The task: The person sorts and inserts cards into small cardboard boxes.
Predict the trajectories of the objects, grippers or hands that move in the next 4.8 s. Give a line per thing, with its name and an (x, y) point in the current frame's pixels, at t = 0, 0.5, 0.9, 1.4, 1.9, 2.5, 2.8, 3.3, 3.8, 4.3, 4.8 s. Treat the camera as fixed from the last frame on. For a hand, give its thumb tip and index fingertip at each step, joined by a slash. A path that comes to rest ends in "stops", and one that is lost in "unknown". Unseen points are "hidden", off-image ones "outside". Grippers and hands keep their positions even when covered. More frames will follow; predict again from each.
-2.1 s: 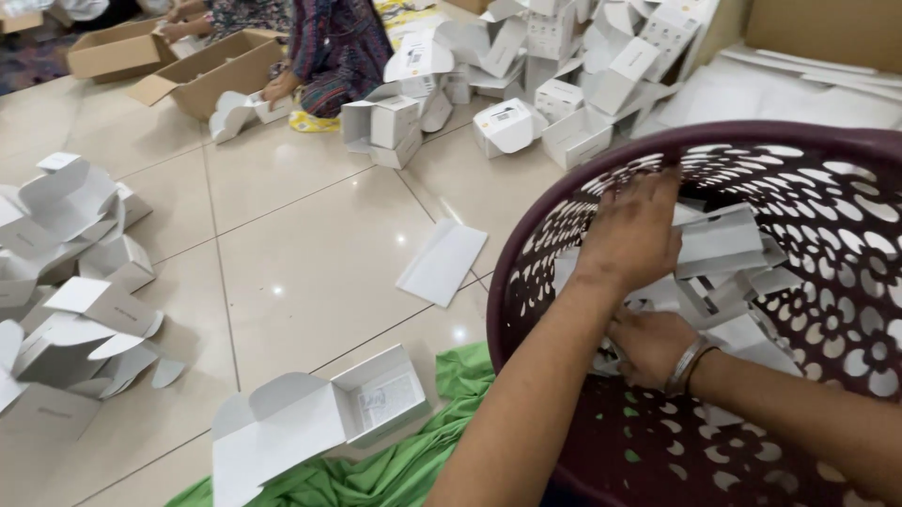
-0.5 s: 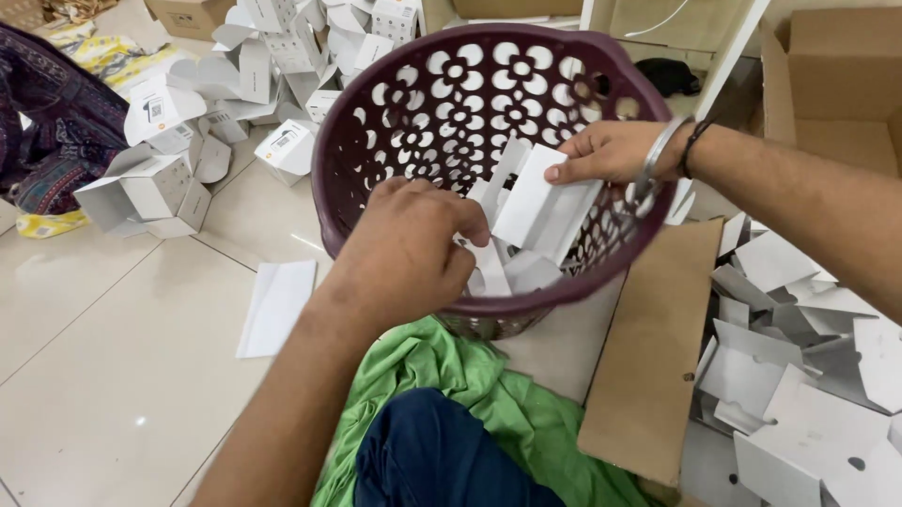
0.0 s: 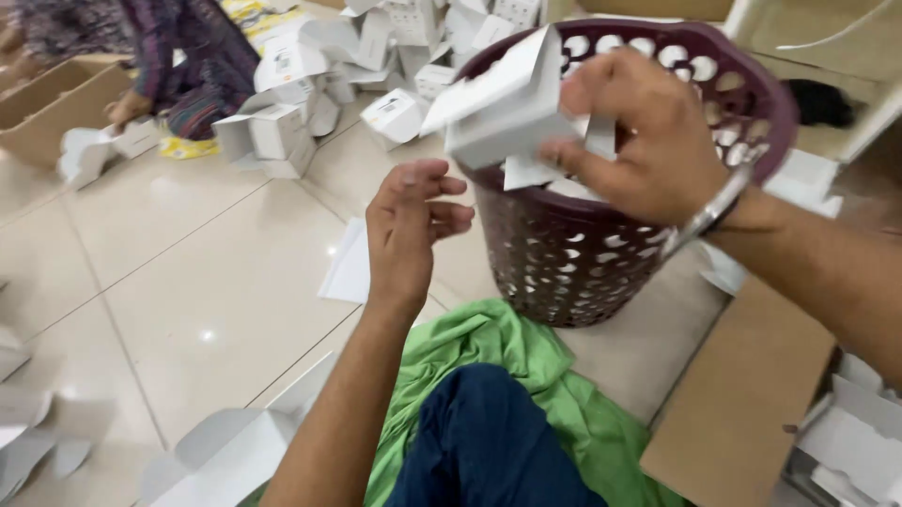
small white flip-lid box: (247, 451) (247, 451) (247, 451) (247, 451) (247, 451) (247, 451) (247, 451) (247, 451) (280, 416) (291, 416) (289, 423)
folded white cardboard insert: (507, 113) (262, 393) (298, 394) (307, 367) (320, 368) (317, 377) (297, 363) (320, 380) (327, 394) (327, 401) (318, 401)
left hand: (428, 171)/(451, 174) (254, 402)/(244, 391) (277, 399)/(267, 386) (280, 392)/(274, 384) (271, 410)/(264, 410) (291, 373)/(268, 349) (263, 363)/(245, 375) (272, 388)/(271, 399) (303, 401)/(283, 411) (300, 414)/(268, 408) (302, 411)/(255, 413)
right hand: (550, 153)/(572, 111) (293, 427)/(249, 419) (302, 378)/(299, 354) (307, 371)/(321, 369) (313, 358)/(326, 348) (302, 364)/(287, 340) (309, 341)/(313, 345) (322, 347)/(316, 339) (319, 379)/(327, 363) (330, 386)/(335, 382) (329, 370)/(341, 367)

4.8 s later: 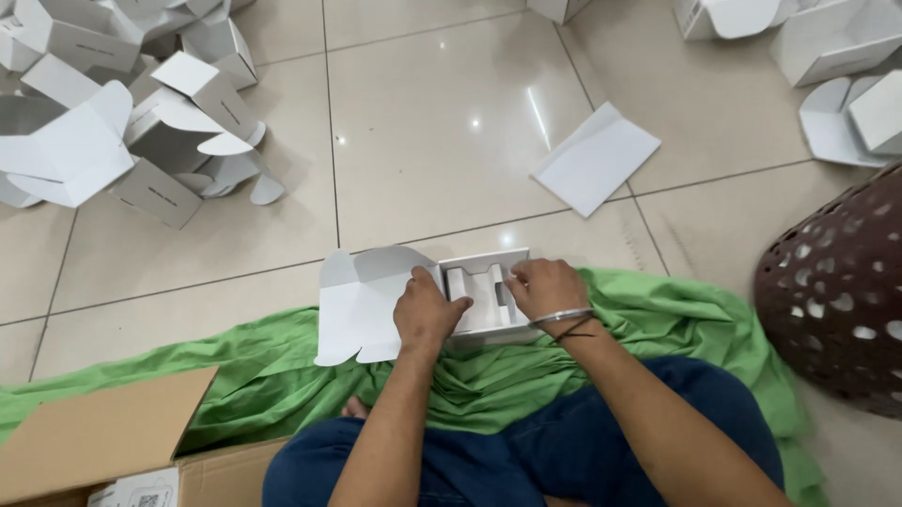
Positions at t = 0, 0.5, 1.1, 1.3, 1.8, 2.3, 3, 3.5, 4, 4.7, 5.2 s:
small white flip-lid box: (444, 299) (420, 295) (420, 295) (420, 295) (420, 295) (420, 295) (428, 328) (442, 325) (444, 327) (448, 320) (439, 300)
white notched cardboard insert: hidden hidden outside outside outside (475, 302) (482, 287) (465, 321) (473, 302) (465, 317) (458, 303)
left hand: (468, 303)/(426, 278) outside outside outside outside (461, 304)/(463, 289) (440, 299)/(446, 297) (440, 330)/(409, 311) (440, 329)/(412, 312) (444, 328)/(418, 307) (468, 338)/(440, 356)
right hand: (513, 279)/(524, 281) outside outside outside outside (485, 364)/(481, 240) (490, 337)/(483, 238) (478, 362)/(454, 280) (482, 344)/(474, 258) (463, 349)/(459, 280) (495, 290)/(526, 304)

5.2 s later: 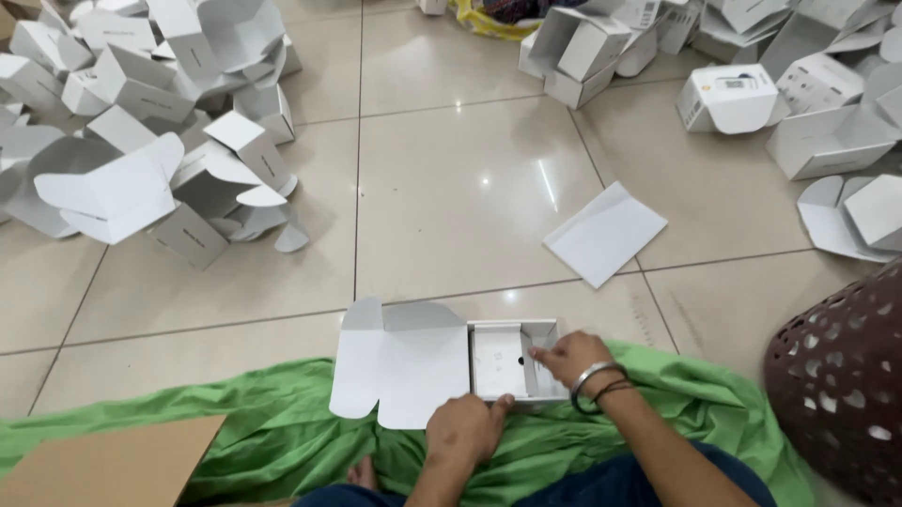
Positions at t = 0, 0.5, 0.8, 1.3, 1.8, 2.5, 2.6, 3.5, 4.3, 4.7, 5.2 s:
small white flip-lid box: (469, 362) (474, 345) (493, 356) (520, 363) (527, 366) (521, 373) (524, 375) (536, 397) (496, 237) (475, 28) (475, 28)
white notched cardboard insert: (498, 361) (489, 357) (505, 375) (513, 371) (515, 375) (511, 371) (512, 377) hidden hidden hidden hidden
left hand: (508, 396)/(477, 414) (469, 380)/(450, 369) (474, 383)/(447, 352) (476, 398)/(476, 354) (447, 345)/(473, 361) (445, 339)/(467, 366) (447, 338)/(474, 367) (486, 359)/(470, 372) (492, 325)/(469, 282) (499, 312)/(474, 266) (649, 430)/(632, 365)
right hand: (532, 351)/(561, 368) (502, 391)/(501, 388) (553, 347)/(545, 341) (573, 312)/(556, 337) (568, 336)/(564, 339) (599, 296)/(554, 316) (591, 302)/(552, 327) (560, 363)/(552, 345) (525, 301)/(516, 263) (535, 328)/(547, 299) (641, 369)/(652, 350)

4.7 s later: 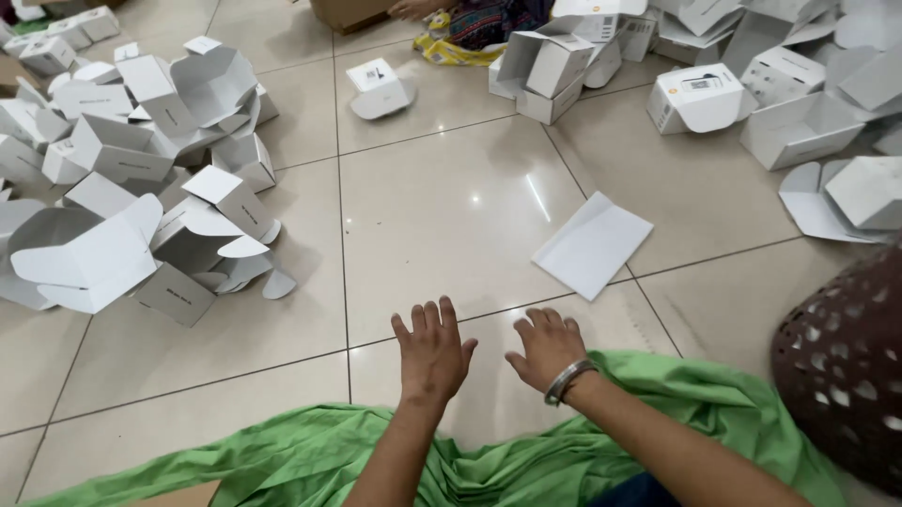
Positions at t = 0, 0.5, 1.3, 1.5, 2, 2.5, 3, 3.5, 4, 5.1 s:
purple perforated laundry basket: (846, 366) (846, 366) outside outside outside outside stops
small white flip-lid box: hidden hidden hidden hidden outside outside outside outside outside (521, 286)
small white flip-lid box: hidden hidden hidden hidden outside outside outside outside outside (614, 259)
left hand: (471, 344)/(440, 299) (636, 449)/(611, 383) outside outside outside outside outside outside outside (671, 365)/(582, 352)
right hand: (511, 354)/(520, 322) (621, 386)/(630, 364) outside outside outside outside outside outside outside (776, 390)/(833, 340)

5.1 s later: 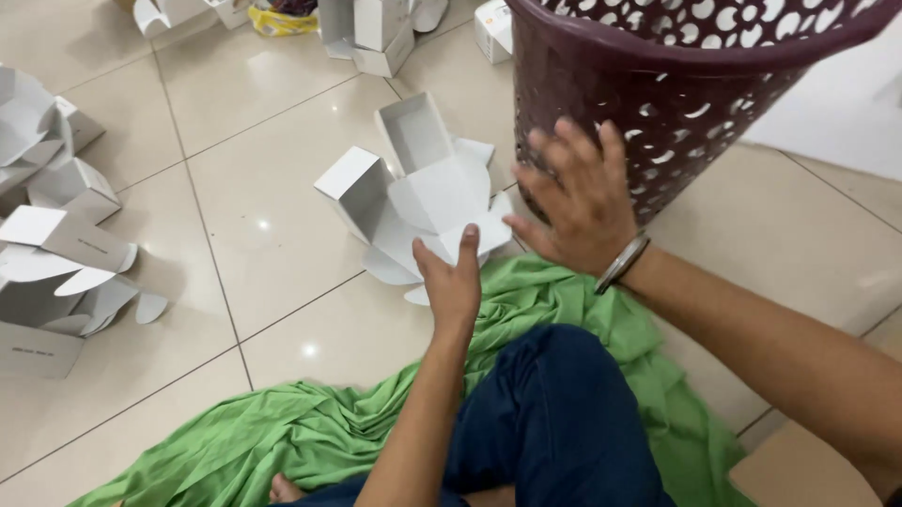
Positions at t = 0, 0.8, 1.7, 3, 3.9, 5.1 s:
purple perforated laundry basket: (669, 92) (806, 133) (681, 283) (681, 283) hidden hidden
small white flip-lid box: (369, 211) (369, 211) (369, 211) (339, 286) (331, 296) (340, 341)
small white flip-lid box: (434, 169) (434, 169) (433, 172) (485, 202) stops
left hand: (466, 234)/(416, 250) (814, 197)/(806, 136) (396, 293)/(361, 294) (263, 342)/(270, 344) (303, 383)/(301, 378) (345, 373)/(344, 376)
right hand: (508, 218)/(521, 168) (893, 237)/outside (442, 283)/(455, 234) (411, 314)/(417, 269) (397, 325)/(391, 325) (400, 350)/(382, 339)

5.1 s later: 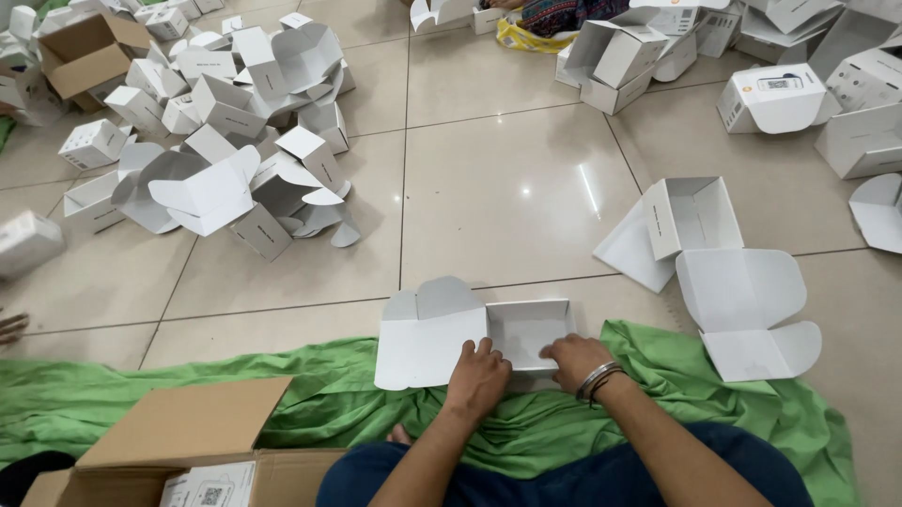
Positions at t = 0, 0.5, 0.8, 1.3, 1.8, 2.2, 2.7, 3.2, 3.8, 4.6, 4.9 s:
left hand: (497, 373)/(494, 374) (513, 368)/(490, 339) (382, 378)/(378, 367) outside outside outside outside outside outside outside outside
right hand: (556, 375)/(541, 356) (539, 375)/(535, 339) (449, 385)/(445, 364) outside outside outside outside outside outside outside outside

